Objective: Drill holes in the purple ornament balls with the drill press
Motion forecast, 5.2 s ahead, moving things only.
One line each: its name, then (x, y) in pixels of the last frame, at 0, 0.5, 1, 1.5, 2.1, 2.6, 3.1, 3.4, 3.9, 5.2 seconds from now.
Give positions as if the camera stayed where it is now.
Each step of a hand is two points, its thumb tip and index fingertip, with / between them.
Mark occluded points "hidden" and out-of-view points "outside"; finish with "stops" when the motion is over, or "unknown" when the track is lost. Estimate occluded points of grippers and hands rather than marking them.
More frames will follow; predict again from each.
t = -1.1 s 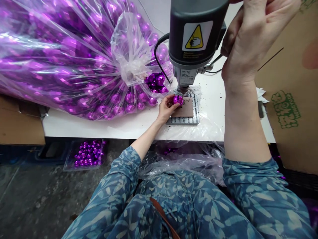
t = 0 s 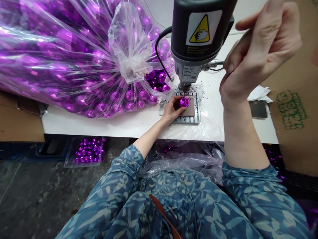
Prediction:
drill press feed lever: (221, 63) (217, 69) (216, 71) (222, 59) (222, 54) (223, 54) (223, 55) (224, 55) (224, 55) (216, 71)
purple ornament ball: (184, 102) (184, 102) (184, 102) (183, 102) (168, 151) hidden hidden hidden hidden hidden
purple ornament ball: hidden hidden hidden hidden hidden (155, 76) (173, 104) (177, 101) (182, 101) (184, 103)
left hand: (188, 108)/(182, 98) (188, 108)/(183, 98) (188, 108)/(183, 98) (187, 107)/(181, 98) (174, 118)/(177, 117) (168, 81)/(163, 74) (171, 99)/(171, 98) (182, 105)/(174, 96) (185, 108)/(179, 97) (188, 108)/(182, 98)
right hand: (281, 1)/(237, 29) (254, 60)/(226, 70) (237, 79)/(220, 79) outside/(240, 20) outside outside outside outside outside (245, 71)/(225, 77)

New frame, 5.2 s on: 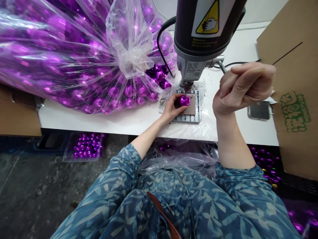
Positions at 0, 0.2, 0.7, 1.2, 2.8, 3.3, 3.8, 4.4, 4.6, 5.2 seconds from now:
drill press feed lever: (223, 68) (221, 71) (230, 52) (231, 51) (233, 51) (232, 53) (232, 53) (224, 64) (223, 66) (225, 61)
purple ornament ball: (185, 101) (185, 101) (181, 140) hidden hidden hidden hidden hidden hidden hidden
purple ornament ball: hidden hidden hidden (166, 79) (165, 86) (179, 97) (185, 101) stops
left hand: (189, 107)/(183, 96) (189, 107)/(183, 96) (185, 151)/(185, 137) (164, 86)/(170, 80) (158, 78)/(165, 80) (181, 98)/(176, 92) (187, 107)/(184, 95) stops
right hand: (255, 69)/(230, 75) (248, 76)/(225, 79) outside unknown

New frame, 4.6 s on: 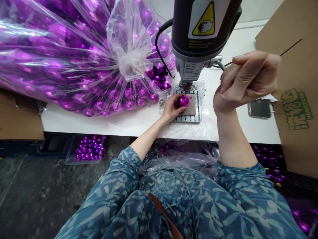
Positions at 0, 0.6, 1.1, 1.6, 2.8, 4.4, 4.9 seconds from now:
drill press feed lever: (221, 66) (223, 61) (228, 53) stops
purple ornament ball: (184, 102) (185, 101) (175, 157) hidden hidden hidden hidden
purple ornament ball: hidden hidden hidden hidden (167, 82) (177, 99) (183, 99)
left hand: (187, 107)/(184, 95) (188, 107)/(184, 95) (179, 121)/(179, 118) (166, 88)/(170, 80) (170, 89)/(172, 79) (181, 103)/(174, 94) (184, 106)/(180, 94)
right hand: (260, 55)/(230, 63) (288, 18)/(246, 39) outside outside unknown

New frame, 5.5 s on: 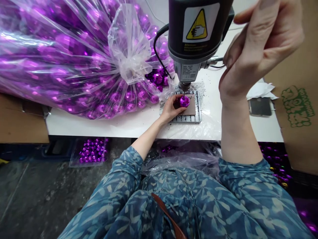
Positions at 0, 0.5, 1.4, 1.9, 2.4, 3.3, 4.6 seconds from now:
drill press feed lever: (219, 59) (217, 64) (219, 61) (221, 54) (222, 53) (221, 55) (222, 56)
purple ornament ball: (184, 102) (185, 101) (184, 102) (174, 156) hidden hidden hidden
purple ornament ball: hidden hidden hidden hidden (162, 76) (171, 98) (184, 101)
left hand: (186, 108)/(182, 96) (187, 108)/(182, 96) (187, 108)/(183, 96) (176, 117)/(178, 114) (167, 80)/(164, 73) (165, 95)/(175, 95) (187, 107)/(182, 97)
right hand: outside/(232, 21) (253, 53)/(228, 61) (273, 8)/(236, 33) outside outside/(241, 2) outside unknown

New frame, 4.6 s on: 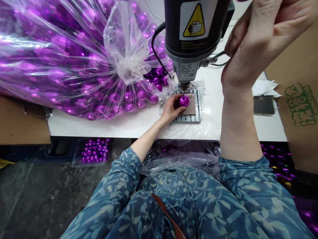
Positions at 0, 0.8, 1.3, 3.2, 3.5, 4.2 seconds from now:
drill press feed lever: (221, 54) (216, 64) (215, 65) hidden (221, 52) (221, 52)
purple ornament ball: hidden hidden hidden (174, 99) (178, 100) (184, 100)
left hand: (187, 107)/(182, 96) (187, 107)/(182, 97) (188, 106)/(183, 96) (176, 100)/(170, 93) (180, 101)/(177, 93) (187, 106)/(182, 95)

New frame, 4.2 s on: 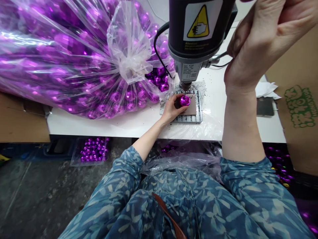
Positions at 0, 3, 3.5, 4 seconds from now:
purple ornament ball: (185, 101) (250, 177) hidden hidden
left hand: (188, 107)/(183, 95) (260, 184)/(253, 167) (195, 133)/(203, 138) (166, 86)/(168, 78)

